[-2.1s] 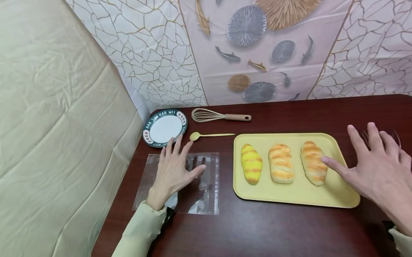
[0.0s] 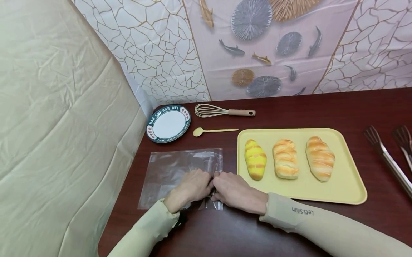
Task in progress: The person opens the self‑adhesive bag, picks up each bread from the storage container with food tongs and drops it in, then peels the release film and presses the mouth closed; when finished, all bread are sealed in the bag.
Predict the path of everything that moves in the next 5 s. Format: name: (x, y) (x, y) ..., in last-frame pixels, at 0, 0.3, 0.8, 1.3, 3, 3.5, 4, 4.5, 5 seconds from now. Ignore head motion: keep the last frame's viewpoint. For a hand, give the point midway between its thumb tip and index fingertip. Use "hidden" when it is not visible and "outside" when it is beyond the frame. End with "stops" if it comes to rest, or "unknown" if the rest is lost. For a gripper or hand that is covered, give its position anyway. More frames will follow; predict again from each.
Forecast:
metal food tongs: (397, 160) (397, 160) (397, 160) (397, 160) hidden hidden (393, 156) (336, 162) (285, 172)
left hand: (213, 184) (208, 180) (207, 178) (208, 168) (206, 173) (205, 175) stops
right hand: (218, 196) (220, 196) (222, 196) (232, 182) unknown

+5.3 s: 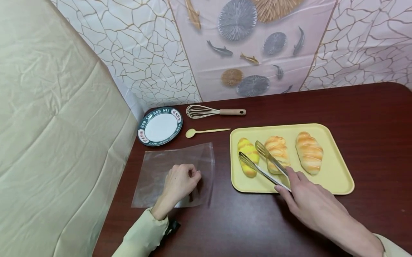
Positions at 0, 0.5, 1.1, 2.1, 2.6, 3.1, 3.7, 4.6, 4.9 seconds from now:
clear plastic self-adhesive bag: (174, 176) (174, 175) (175, 175) (175, 176) (179, 172) (185, 173) (179, 171) (182, 169) (183, 169)
metal food tongs: (270, 169) (267, 170) (268, 170) (240, 175) (234, 181) (226, 178) (215, 175) (217, 173) (224, 175)
yellow striped croissant bread: (248, 157) (248, 157) (247, 157) (213, 167) (211, 176) (206, 174) (189, 168) (196, 169) (198, 170)
left hand: (200, 176) (200, 175) (200, 175) (201, 175) (202, 173) (206, 175) (210, 176) (199, 170) (198, 170)
right hand: (284, 178) (283, 180) (288, 190) (263, 191) (255, 194) (248, 188) (236, 184) (234, 183) (244, 186)

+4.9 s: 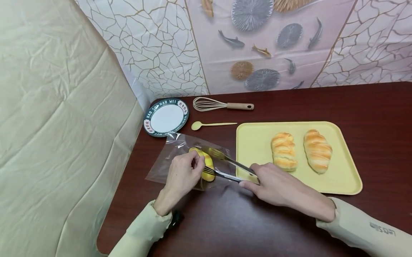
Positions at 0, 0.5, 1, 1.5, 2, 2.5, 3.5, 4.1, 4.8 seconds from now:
metal food tongs: (230, 169) (225, 175) (221, 171) (214, 168) (215, 168) (242, 169) (321, 182) (317, 180) (316, 178)
yellow striped croissant bread: (203, 163) (201, 161) (191, 155) (183, 155) (182, 155) (181, 154) stops
left hand: (204, 162) (206, 164) (210, 168) (212, 169) (212, 167) (210, 161) stops
right hand: (249, 181) (248, 190) (244, 183) (234, 178) (235, 177) (265, 185) (333, 199) (330, 199) (335, 202)

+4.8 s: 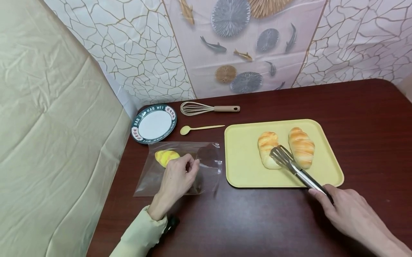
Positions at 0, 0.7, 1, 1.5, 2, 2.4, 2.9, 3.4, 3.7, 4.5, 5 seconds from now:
metal food tongs: (301, 173) (287, 173) (271, 179) (245, 177) (231, 174) (223, 171) (215, 171) (220, 170) (219, 174) (215, 172) (214, 168)
yellow striped croissant bread: (168, 158) (168, 158) (168, 158) (167, 158) (168, 158) (166, 158) (160, 159) (160, 156) (161, 156) (161, 157) (161, 153)
rectangular orange striped bread: (270, 150) (251, 151) (231, 161) (211, 167) (198, 164) (192, 160) (183, 156) (187, 158) (185, 155) (191, 163) (173, 156)
right hand: (320, 194) (312, 195) (295, 199) (270, 192) (250, 187) (241, 184) (235, 182) (238, 183) (238, 186) (242, 180) (236, 176)

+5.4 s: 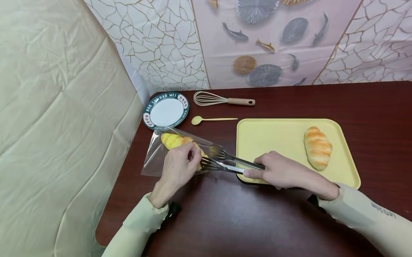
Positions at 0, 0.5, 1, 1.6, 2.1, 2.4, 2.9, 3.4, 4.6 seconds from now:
metal food tongs: (234, 163) (230, 164) (224, 159) (217, 159) (226, 160) (241, 159) (280, 158) (320, 165) (351, 173)
rectangular orange striped bread: (191, 146) (190, 147) (176, 149) (170, 154) (178, 142) stops
right hand: (254, 176) (251, 177) (249, 170) (241, 170) (246, 172) (261, 173) (302, 178) (343, 190) (367, 193)

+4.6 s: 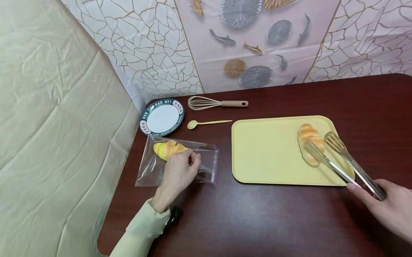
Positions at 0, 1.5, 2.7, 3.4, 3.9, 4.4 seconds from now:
metal food tongs: (344, 167) (324, 157) (239, 165) (228, 160) stops
yellow striped croissant bread: (162, 150) (160, 150) (160, 150) (158, 157) (156, 157) (156, 160)
oval orange striped bread: (311, 145) (290, 141) (208, 163) (201, 155) stops
right hand: (361, 186) (349, 178) (262, 175) (248, 176) (244, 180) (244, 180)

